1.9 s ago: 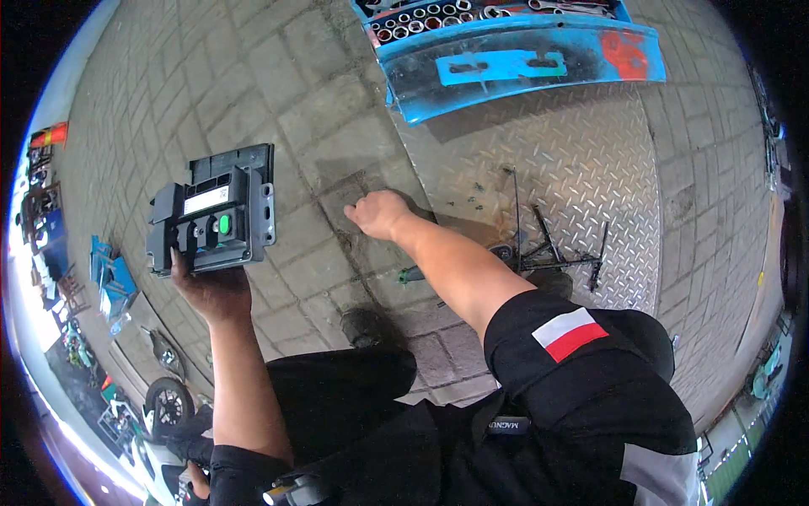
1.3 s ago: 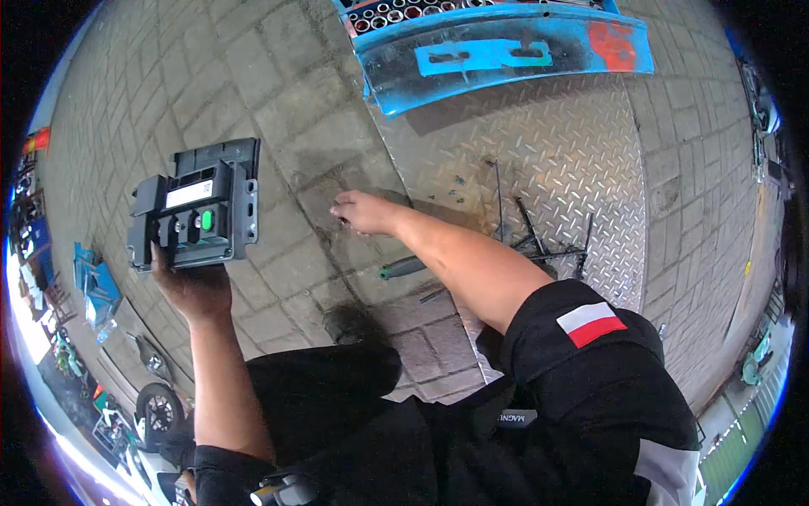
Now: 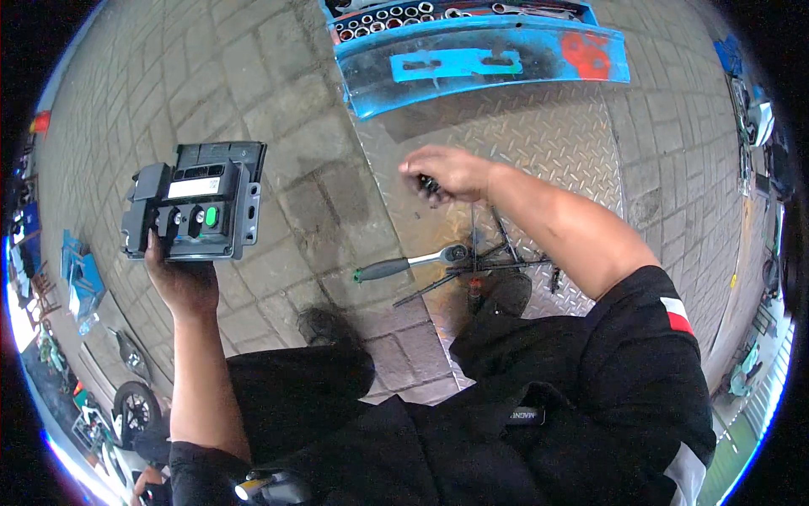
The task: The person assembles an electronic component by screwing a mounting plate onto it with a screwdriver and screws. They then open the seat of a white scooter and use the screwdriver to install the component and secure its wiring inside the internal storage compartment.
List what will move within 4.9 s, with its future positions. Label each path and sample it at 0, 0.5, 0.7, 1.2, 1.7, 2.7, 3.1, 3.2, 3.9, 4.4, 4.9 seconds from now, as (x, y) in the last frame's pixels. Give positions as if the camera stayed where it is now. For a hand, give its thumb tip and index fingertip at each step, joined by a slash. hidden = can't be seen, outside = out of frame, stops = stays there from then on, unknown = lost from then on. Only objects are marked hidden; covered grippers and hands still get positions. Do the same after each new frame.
black electronic controller with green terminal: (190, 213) (201, 208) (212, 204) (237, 195) (244, 223) outside outside outside outside outside (550, 483)
black plastic cover plate: (222, 157) (224, 159) (232, 160) (250, 162) (297, 195) hidden hidden hidden hidden hidden hidden
long screwdriver with red and black handle: (474, 239) (474, 239) (473, 241) (486, 219) (501, 206) outside outside outside outside outside outside
handful of small dark bolts: (429, 185) (467, 184) hidden hidden hidden hidden hidden hidden hidden hidden hidden
right hand: (399, 168)/(412, 188) (455, 200)/(474, 191) (471, 227)/(487, 218) (471, 199)/(485, 206) (472, 185)/(483, 191) outside outside outside outside outside outside

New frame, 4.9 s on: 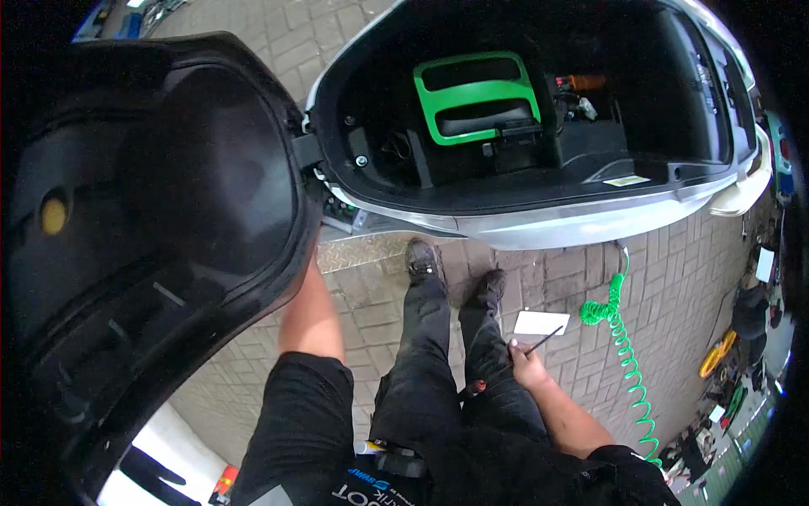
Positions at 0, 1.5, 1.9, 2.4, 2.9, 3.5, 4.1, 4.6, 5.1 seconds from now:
black electronic controller with green terminal: (341, 211) (338, 229) stops
black plastic cover plate: hidden (539, 359) (617, 307) (638, 307) (670, 197) (657, 70) (745, 111) (750, 124) (742, 110)
long screwdriver with red and black handle: (513, 362) (588, 334) (610, 304) (659, 212) (684, 97) (669, 51) (754, 114) (761, 136) (755, 130)
handful of small dark bolts: hidden hidden (673, 334) (723, 283) (722, 233) (711, 165) (739, 164) (743, 170) (750, 170)
left hand: (304, 195)/(283, 191) (527, 374)/(509, 355) (581, 341)/(577, 333) (604, 358)/(603, 338) (653, 233)/(628, 218) (675, 151)/(648, 133) (756, 185)/(743, 148) (758, 185)/(749, 158) (749, 174)/(745, 147)
right hand: (509, 342)/(505, 357) (625, 292)/(602, 324) (711, 283)/(671, 308) (765, 239)/(721, 234) (728, 183)/(703, 208) (718, 105)/(685, 114) (738, 123)/(729, 112) (744, 107)/(730, 103) (749, 102)/(735, 96)

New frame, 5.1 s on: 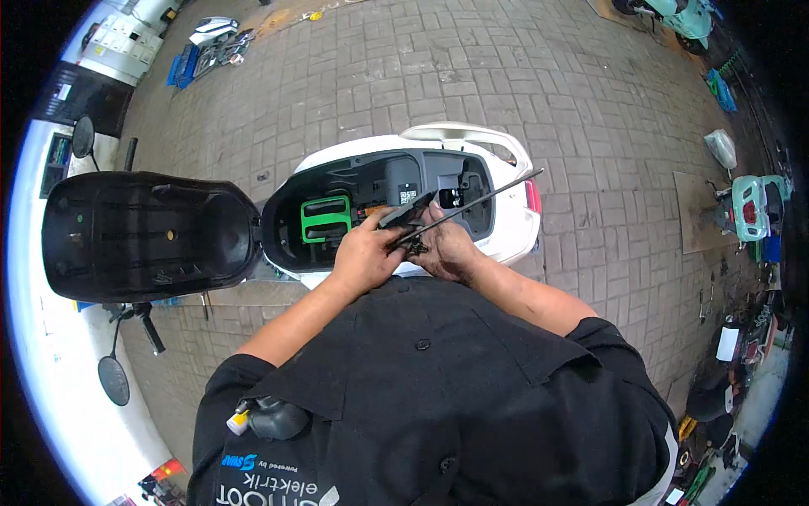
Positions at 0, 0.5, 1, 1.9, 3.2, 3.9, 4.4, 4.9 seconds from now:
black plastic cover plate: (407, 210) (406, 213) (410, 215) (399, 213) (376, 219) (323, 231) (313, 242) (316, 241)
long screwdriver with red and black handle: (453, 215) (451, 215) (454, 215) (435, 208) (376, 184) (313, 194) (302, 207) (307, 206)
left hand: (402, 249)/(408, 233) (403, 249)/(405, 237) (409, 250)/(404, 237) (401, 244)/(395, 237) (365, 231)/(366, 230) (309, 234)/(314, 241) (300, 244)/(305, 250) (305, 245)/(307, 251)
right hand: (432, 199)/(399, 204) (428, 204)/(398, 211) (425, 208)/(400, 219) (415, 209)/(397, 225) (377, 240)/(378, 226) (492, 191)/(495, 189) stops

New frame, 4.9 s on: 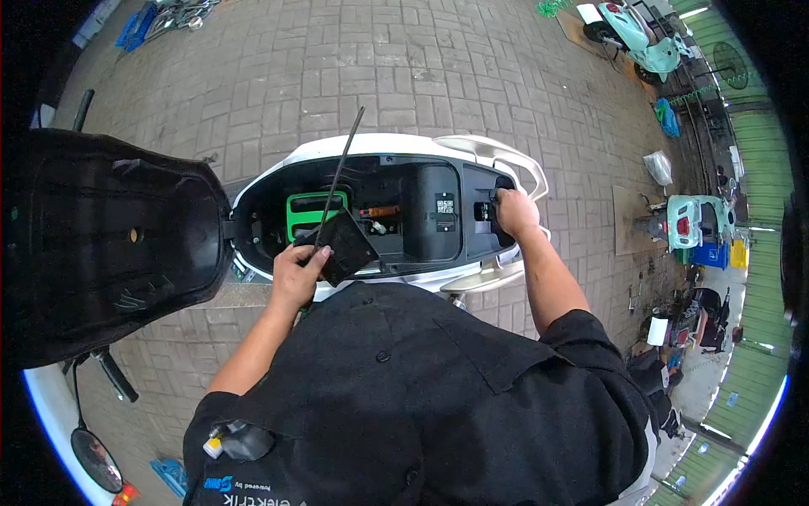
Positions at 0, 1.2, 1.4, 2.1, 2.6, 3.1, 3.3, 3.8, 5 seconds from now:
black plastic cover plate: (338, 247) (339, 250) (337, 250) (334, 249) (321, 245) (325, 249) (325, 248) (325, 245) (426, 216)
long screwdriver with red and black handle: (327, 205) (332, 211) (330, 211) (326, 211) (309, 209) (315, 214) (314, 213) (318, 209) (460, 205)
left hand: (327, 252)/(322, 257) (329, 254)/(326, 258) (327, 254)/(324, 260) (323, 253)/(319, 259) (309, 248)/(307, 251) (316, 253)/(311, 261) (315, 251)/(310, 259) (313, 250)/(310, 253) (424, 251)/(411, 233)
right hand: (498, 202)/(503, 202) (497, 201)/(502, 200) (496, 202)/(500, 198) (498, 201)/(500, 199) (500, 202)/(500, 199) (499, 202)/(498, 200) (499, 203)/(499, 200) (497, 203)/(499, 200) (482, 200)/(443, 208)

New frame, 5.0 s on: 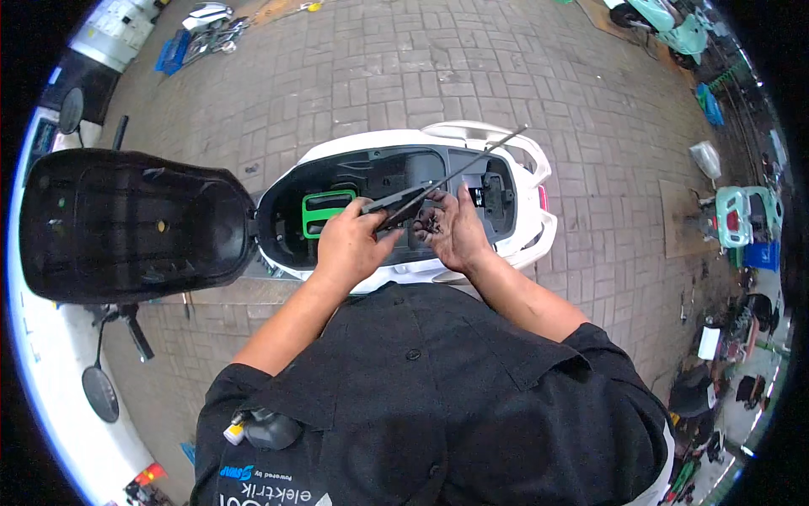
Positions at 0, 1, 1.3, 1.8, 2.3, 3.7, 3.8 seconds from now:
black plastic cover plate: (398, 202) (443, 217) (434, 223) (439, 232) (437, 230) (402, 249) (389, 248)
long screwdriver with red and black handle: (434, 188) (484, 215) (466, 214) (460, 206) (464, 212) (396, 219) (373, 222)
handful of small dark bolts: (432, 226) (449, 244) (454, 250) (472, 248) hidden hidden hidden
left hand: (396, 236)/(385, 220) (444, 255)/(441, 239) (441, 259)/(431, 244) (440, 255)/(425, 245) (445, 253)/(431, 248) (396, 252)/(386, 255) (381, 251)/(375, 258)
right hand: (463, 183)/(423, 195) (491, 199)/(450, 198) (483, 201)/(443, 205) (457, 247)/(466, 217) (452, 254)/(453, 240) (502, 209)/(500, 208) (499, 207)/(499, 207)

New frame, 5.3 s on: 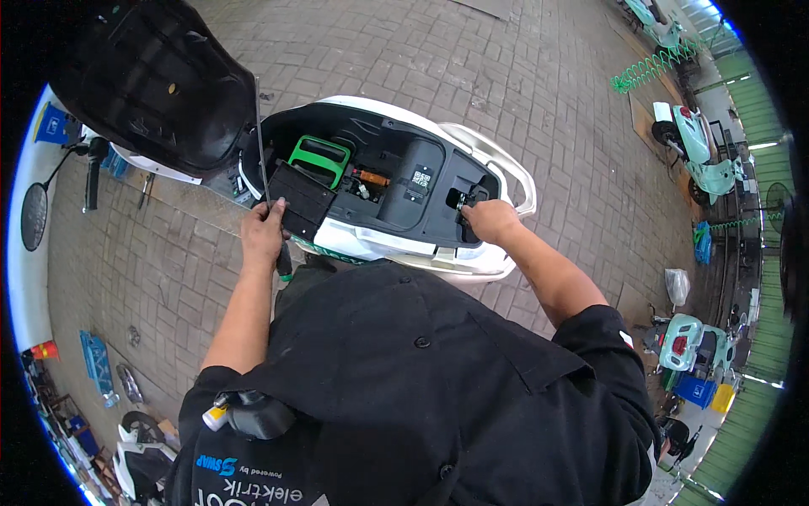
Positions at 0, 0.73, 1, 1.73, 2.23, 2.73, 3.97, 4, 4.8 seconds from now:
black plastic cover plate: (298, 201) (300, 205) (301, 205) (293, 211) (291, 211) (293, 212) (296, 215) (295, 215) (332, 187)
long screwdriver with red and black handle: (265, 186) (269, 191) (269, 189) (261, 193) (260, 195) (262, 196) (265, 197) (264, 197) (309, 153)
left hand: (281, 199)/(284, 207) (283, 204)/(286, 212) (283, 204)/(287, 213) (274, 205)/(278, 215) (274, 209)/(278, 218) (276, 210)/(279, 222) (276, 212)/(280, 222) (276, 211)/(280, 220) (308, 168)/(310, 184)
right hand: (471, 217)/(473, 218) (476, 216)/(475, 214) (475, 218)/(474, 215) (473, 217)/(473, 217) (471, 218)/(474, 218) (476, 219)/(479, 219) (468, 220)/(475, 217) (467, 220)/(474, 216) (380, 222)/(378, 189)

